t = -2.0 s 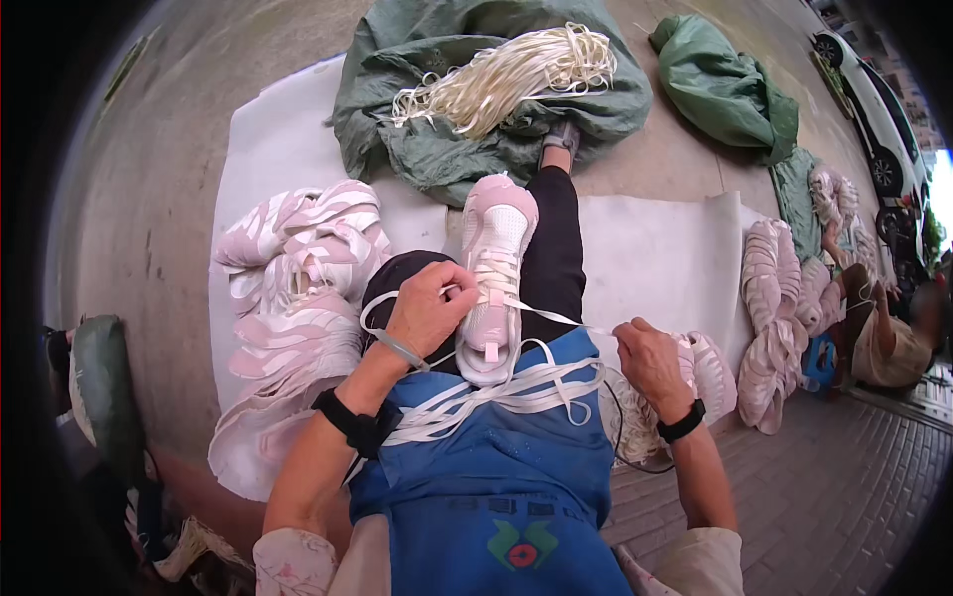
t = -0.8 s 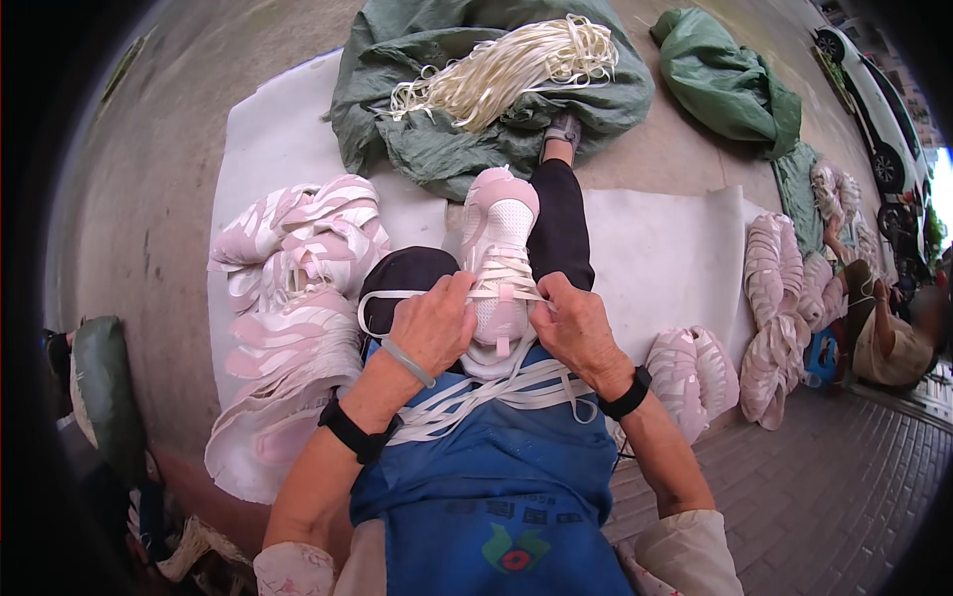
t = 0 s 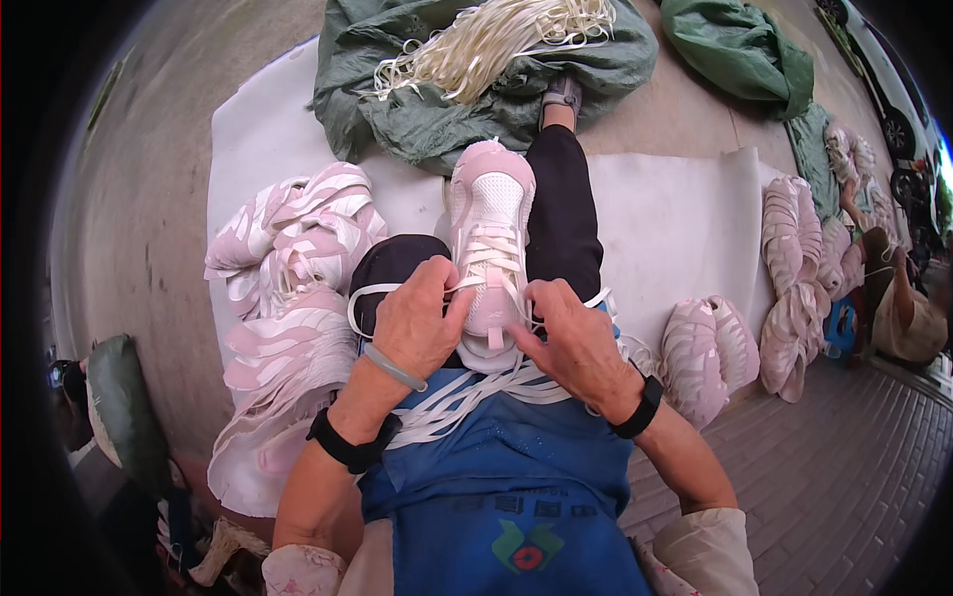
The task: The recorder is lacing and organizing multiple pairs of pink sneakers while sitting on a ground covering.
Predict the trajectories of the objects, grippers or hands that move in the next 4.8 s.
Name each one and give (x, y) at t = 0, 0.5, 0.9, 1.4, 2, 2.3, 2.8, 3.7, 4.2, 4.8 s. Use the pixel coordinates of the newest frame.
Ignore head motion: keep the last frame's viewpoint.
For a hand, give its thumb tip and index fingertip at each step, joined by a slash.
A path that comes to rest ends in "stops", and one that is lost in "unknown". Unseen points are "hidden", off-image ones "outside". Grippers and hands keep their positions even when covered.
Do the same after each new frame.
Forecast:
pink and white sneaker upper: (490, 253) (488, 251) (488, 255) (499, 244) (490, 215) (485, 227) (496, 248) stops
white flat shoelace: (491, 268) (488, 264) (488, 267) (498, 258) (485, 238) (480, 249) (493, 257) (488, 263) stops
left hand: (470, 294)/(450, 287) (453, 281)/(438, 278) (459, 285)/(440, 290) (475, 282)/(468, 279) (469, 274)/(458, 268) (448, 276)/(448, 272) (452, 304)/(469, 285) (455, 275)/(447, 268) (434, 291)/(435, 284) (443, 280)/(452, 275)
right hand: (521, 330)/(525, 313) (526, 311)/(529, 283) (528, 309)/(521, 284) (520, 298)/(520, 283) (500, 274)/(503, 264) (489, 287)/(492, 273) (539, 286)/(544, 285) (534, 298)/(535, 279) (557, 317)/(550, 301) (550, 304)/(550, 297)

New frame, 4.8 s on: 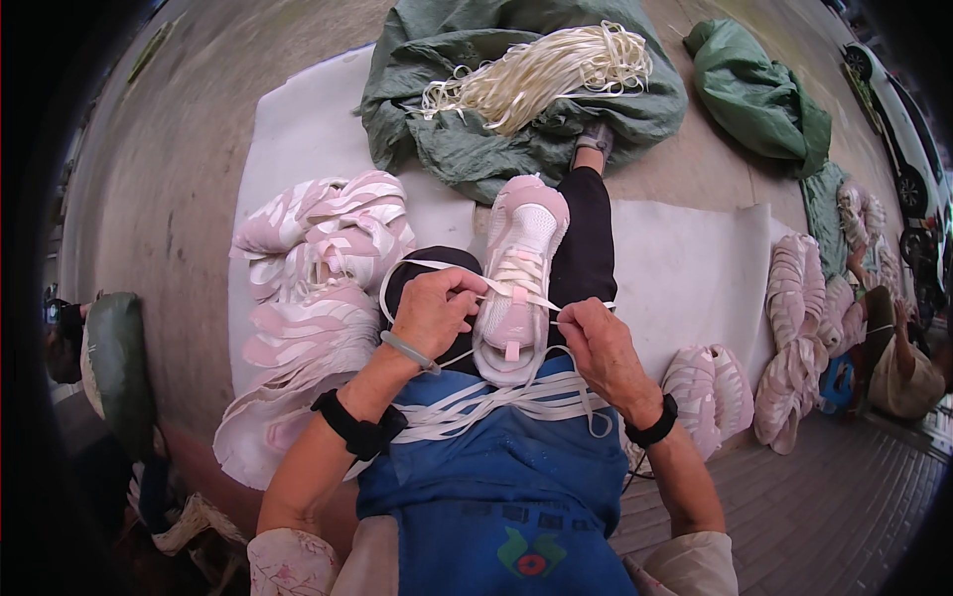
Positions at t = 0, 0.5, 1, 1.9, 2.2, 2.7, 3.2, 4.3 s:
right hand: (567, 328)/(568, 322) (550, 313)/(553, 308) (536, 335)/(560, 317) (543, 335)/(560, 326) (549, 333)/(554, 318) (548, 334)/(545, 314) (527, 353)/(516, 339) (499, 303)/(506, 299)

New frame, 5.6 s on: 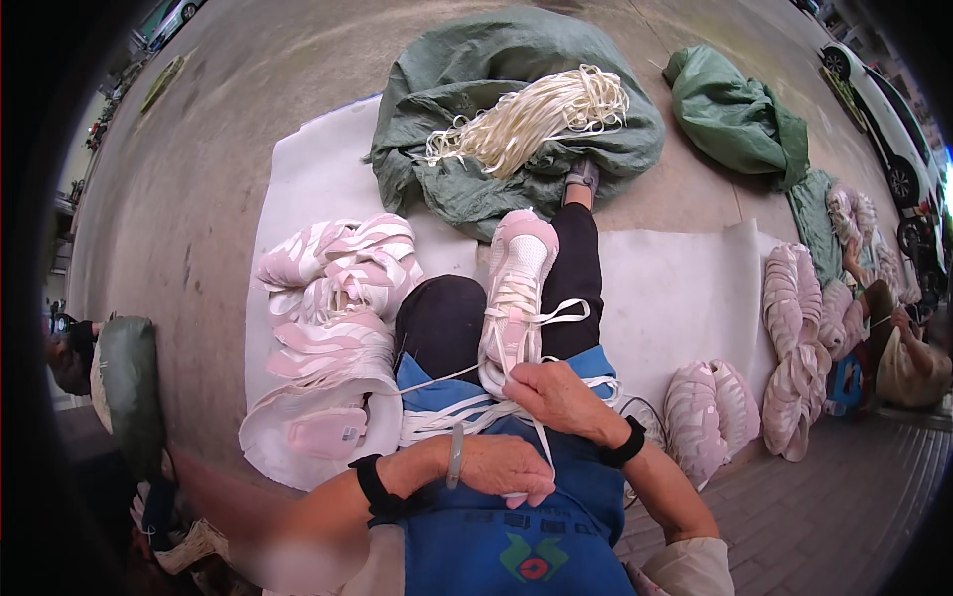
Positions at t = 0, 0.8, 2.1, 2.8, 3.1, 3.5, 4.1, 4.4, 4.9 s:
left hand: (555, 483)/(529, 500) (502, 319)/(501, 342) (483, 303)/(480, 306) (491, 289)/(484, 284) (492, 306)/(486, 297) (484, 299)/(485, 309) (502, 287)/(490, 306) (492, 300)/(474, 316) (488, 305)/(479, 307)
right hand: (507, 386)/(526, 389) (549, 332)/(559, 333) (496, 395)/(507, 391) (492, 394)/(499, 387) (493, 390)/(506, 385) (489, 394)/(501, 389) (522, 375)/(534, 371) (531, 348)/(547, 334) (538, 353)/(554, 353)

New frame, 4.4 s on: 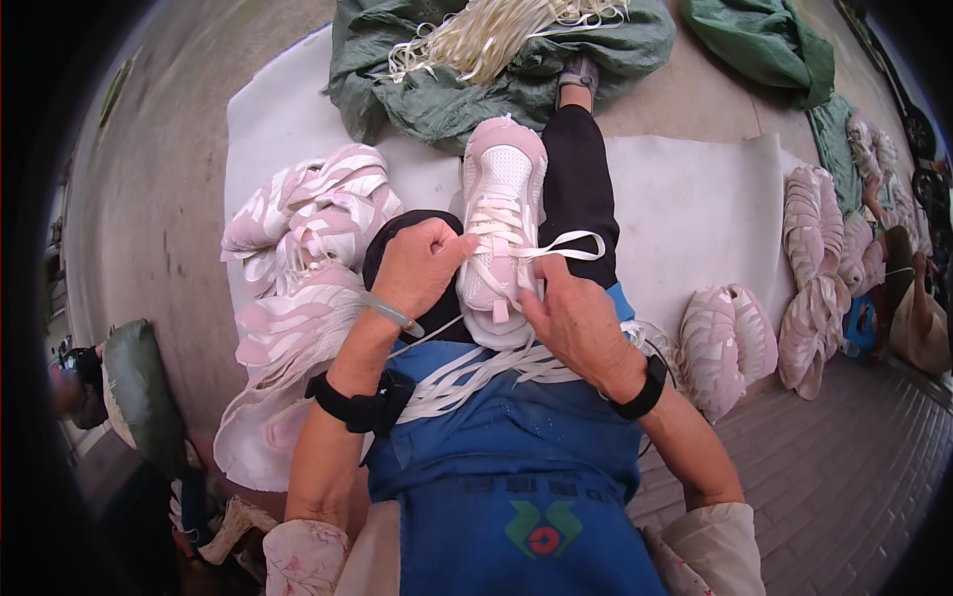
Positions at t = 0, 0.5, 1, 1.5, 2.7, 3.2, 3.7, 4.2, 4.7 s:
left hand: (473, 238)/(452, 259) (467, 245)/(458, 247) (442, 226)/(451, 261) (453, 238)/(442, 255) (443, 228)/(440, 244) (432, 260)/(445, 278) (466, 261)/(477, 278) (499, 323)/(491, 324) (537, 351)/(542, 367)
right hand: (526, 294)/(544, 274) (535, 298)/(555, 296) (538, 299)/(553, 302) (525, 316)/(542, 333) (528, 352)/(545, 385) (428, 379)/(457, 391) (422, 387)/(438, 387) (540, 309)/(530, 305) (537, 316)/(530, 329)

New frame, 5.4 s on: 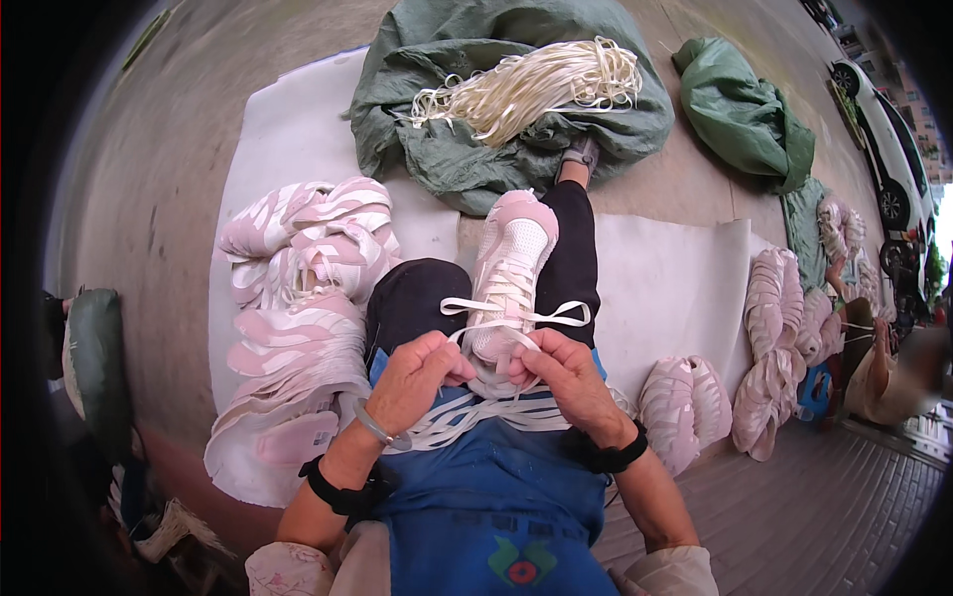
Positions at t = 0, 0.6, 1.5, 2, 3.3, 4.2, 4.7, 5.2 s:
left hand: (453, 345)/(464, 365) (413, 303)/(412, 334) (519, 396)/(530, 401) (539, 401)/(527, 400) (518, 406)/(504, 402) (399, 292)/(384, 301) (399, 320)/(379, 340) (402, 273)/(397, 306)
right hand: (526, 350)/(512, 354) (566, 351)/(559, 369) (526, 390)/(527, 397) (533, 374)/(523, 352) (525, 356)/(516, 353) (571, 355)/(570, 362) (552, 362)/(562, 351) (549, 349)/(550, 342)

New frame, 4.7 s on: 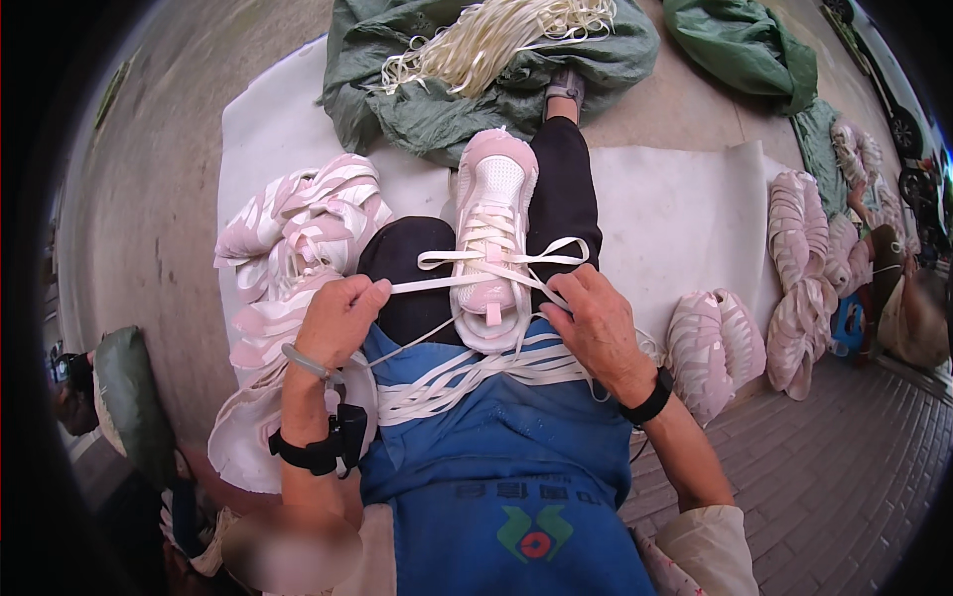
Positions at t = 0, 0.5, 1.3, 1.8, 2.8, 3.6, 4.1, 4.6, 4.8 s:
left hand: (383, 287)/(367, 311) (363, 238)/(364, 272) (436, 290)/(433, 283) (430, 291)/(428, 288) (429, 285)/(430, 280) (430, 287)/(431, 281) (430, 286)/(433, 281) (425, 290)/(425, 285) (424, 290)/(423, 285)
right hand: (551, 308)/(560, 295) (542, 294)/(543, 287) (544, 302)/(541, 290) (548, 292)/(539, 270) (540, 295)/(536, 282) (534, 321)/(535, 314) (537, 313)/(536, 306) (539, 293)/(539, 287) (536, 293)/(536, 287)

